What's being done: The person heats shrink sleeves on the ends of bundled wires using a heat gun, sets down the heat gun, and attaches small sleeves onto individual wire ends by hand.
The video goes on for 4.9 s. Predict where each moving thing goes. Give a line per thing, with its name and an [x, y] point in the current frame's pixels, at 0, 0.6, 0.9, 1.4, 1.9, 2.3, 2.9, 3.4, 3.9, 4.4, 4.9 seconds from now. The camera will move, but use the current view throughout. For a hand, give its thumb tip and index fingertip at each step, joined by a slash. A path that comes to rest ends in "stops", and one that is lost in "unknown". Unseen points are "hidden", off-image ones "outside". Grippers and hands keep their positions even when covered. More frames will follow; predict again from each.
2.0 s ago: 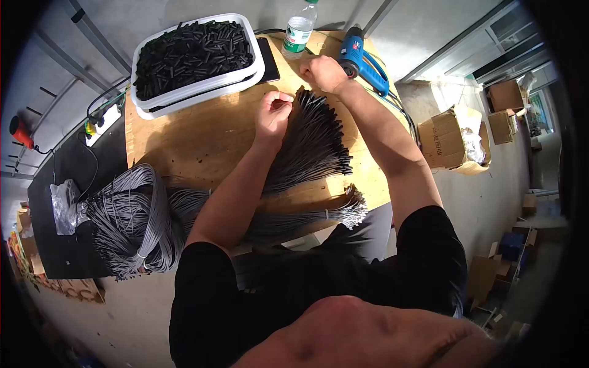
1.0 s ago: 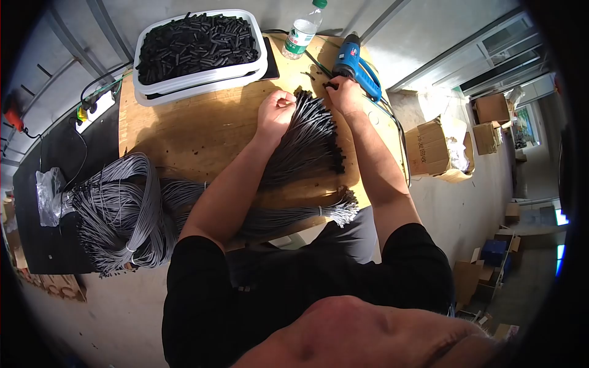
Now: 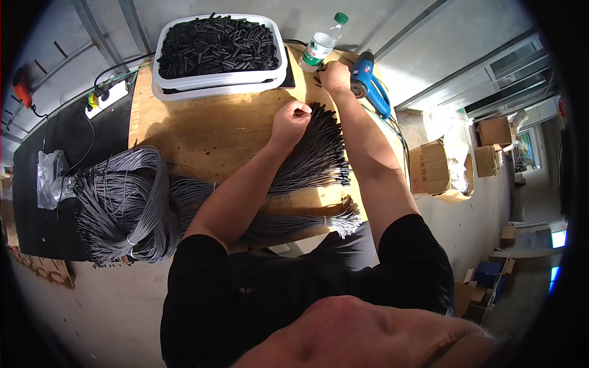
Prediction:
blue heat gun: [367, 81] [367, 81] [367, 81] [365, 80] [382, 89] [423, 104] [478, 178] [523, 263] [511, 258] [495, 251] [474, 243]
left hand: [308, 115]/[309, 112] [308, 116]/[309, 112] [306, 116]/[306, 113] [302, 119]/[301, 114] [319, 145]/[313, 123] [331, 158]/[325, 131] [322, 221]/[333, 212] [358, 250]/[369, 247] [413, 251]/[446, 229] [371, 299]/[380, 292] [352, 248]/[357, 239]
right hand: [322, 72]/[324, 73] [316, 73]/[322, 75] [368, 77]/[369, 71] [370, 105]/[374, 89] [384, 113]/[390, 97] [417, 122]/[425, 108] [458, 184]/[461, 179] [526, 262]/[532, 251] unknown

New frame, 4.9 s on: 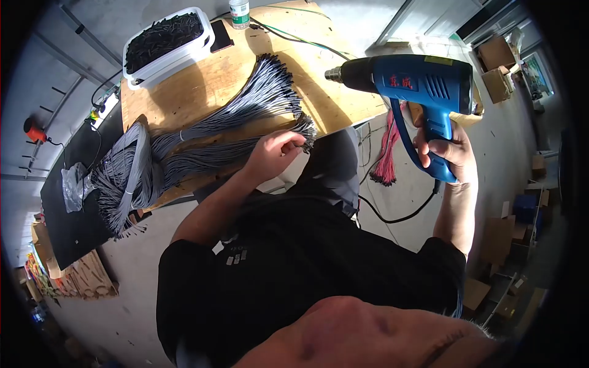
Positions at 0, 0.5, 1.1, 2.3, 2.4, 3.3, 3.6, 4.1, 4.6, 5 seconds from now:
blue heat gun: [416, 90] [365, 88] [369, 91] [351, 79] [348, 78] [350, 88] [352, 88] [340, 73] [332, 72] [324, 72]
left hand: [299, 151]/[302, 141] [270, 123]/[271, 118] [281, 107]/[278, 102] [260, 139]/[261, 130] [266, 129]/[268, 118] [332, 104]/[332, 49] [333, 102]/[335, 52] [318, 92]/[315, 50] [246, 113]/[243, 97] [223, 143]/[221, 133]
right hand: [432, 150]/[417, 121] [389, 118]/[369, 114] [390, 122]/[372, 116] [372, 107]/[355, 97] [370, 107]/[353, 97] [371, 110]/[355, 110] [369, 112]/[353, 113] [375, 142]/[363, 78] [376, 132]/[355, 84] [367, 131]/[347, 82]

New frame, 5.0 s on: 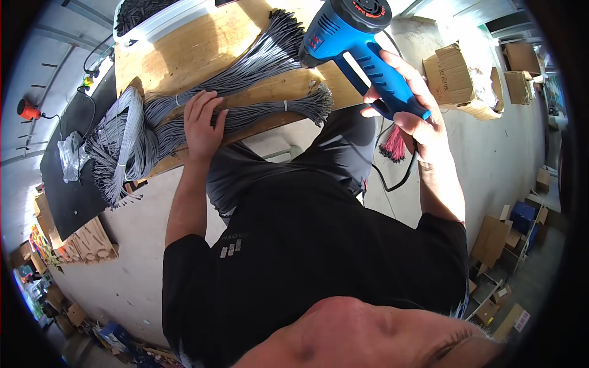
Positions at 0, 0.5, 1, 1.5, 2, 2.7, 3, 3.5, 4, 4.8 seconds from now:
blue heat gun: [353, 40] [364, 44] [367, 53] [377, 50] [368, 41] [373, 35] [372, 34] [364, 29] [360, 24] [354, 16]
left hand: [223, 110]/[221, 99] [221, 110]/[219, 100] [255, 97]/[259, 94] [288, 84]/[296, 73] [284, 88]/[286, 80] [199, 114]/[199, 110] stops
right hand: [398, 124]/[381, 58] [407, 126]/[389, 62] [413, 136]/[396, 70] [417, 136]/[403, 68] [410, 123]/[395, 58] [418, 114]/[401, 50] [418, 114]/[400, 49] [410, 107]/[391, 43] [405, 101]/[388, 38] [401, 87]/[383, 28]

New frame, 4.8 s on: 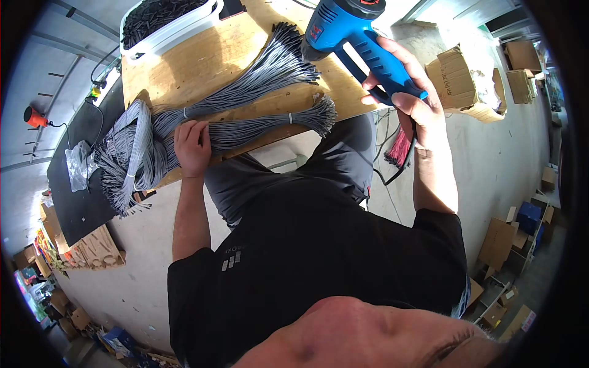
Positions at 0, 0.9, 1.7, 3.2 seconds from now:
blue heat gun: [352, 32] [346, 37] [354, 44] [369, 42]
right hand: [398, 101]/[380, 43] [391, 100]/[373, 42] [400, 113]/[382, 54] [408, 111]/[393, 53]

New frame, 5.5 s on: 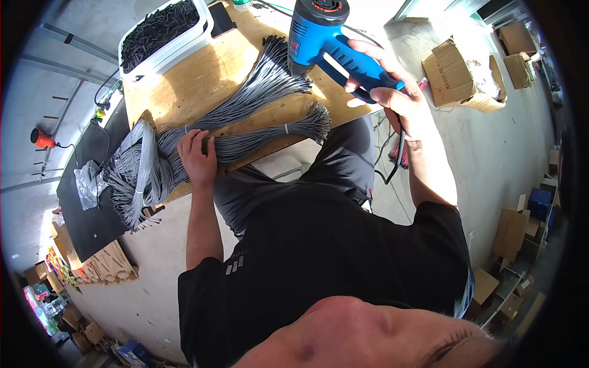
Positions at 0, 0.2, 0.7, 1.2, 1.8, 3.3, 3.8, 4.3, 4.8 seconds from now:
blue heat gun: [326, 43] [333, 35] [335, 27] [330, 18] [326, 16] [285, 2] [282, 3] [288, 7] [291, 9]
right hand: [378, 97]/[354, 47] [378, 90]/[358, 41] [378, 83]/[361, 35] [373, 72]/[355, 25] [370, 69]/[353, 23] [336, 36]/outside [332, 25]/outside [342, 33]/outside [344, 38]/outside

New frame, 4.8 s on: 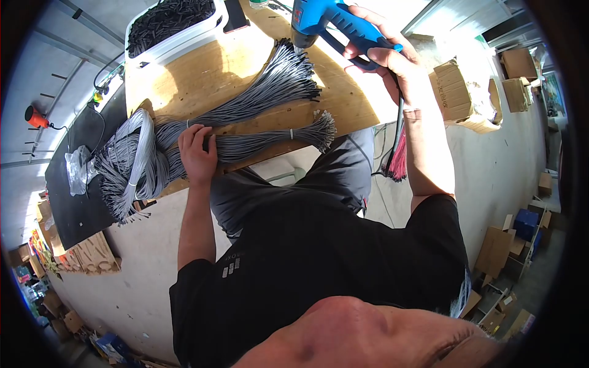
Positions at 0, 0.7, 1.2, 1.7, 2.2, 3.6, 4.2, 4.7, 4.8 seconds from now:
blue heat gun: [324, 17] [335, 20] [329, 22] [327, 25] [337, 26] [346, 34] [353, 38] [345, 23] [341, 22]
right hand: [372, 55]/[355, 13] [379, 60]/[364, 20] [377, 66]/[359, 24] [376, 69]/[358, 26] [382, 70]/[364, 27] [387, 81]/[370, 36] [397, 85]/[380, 40] [390, 67]/[371, 27] [387, 65]/[368, 25]

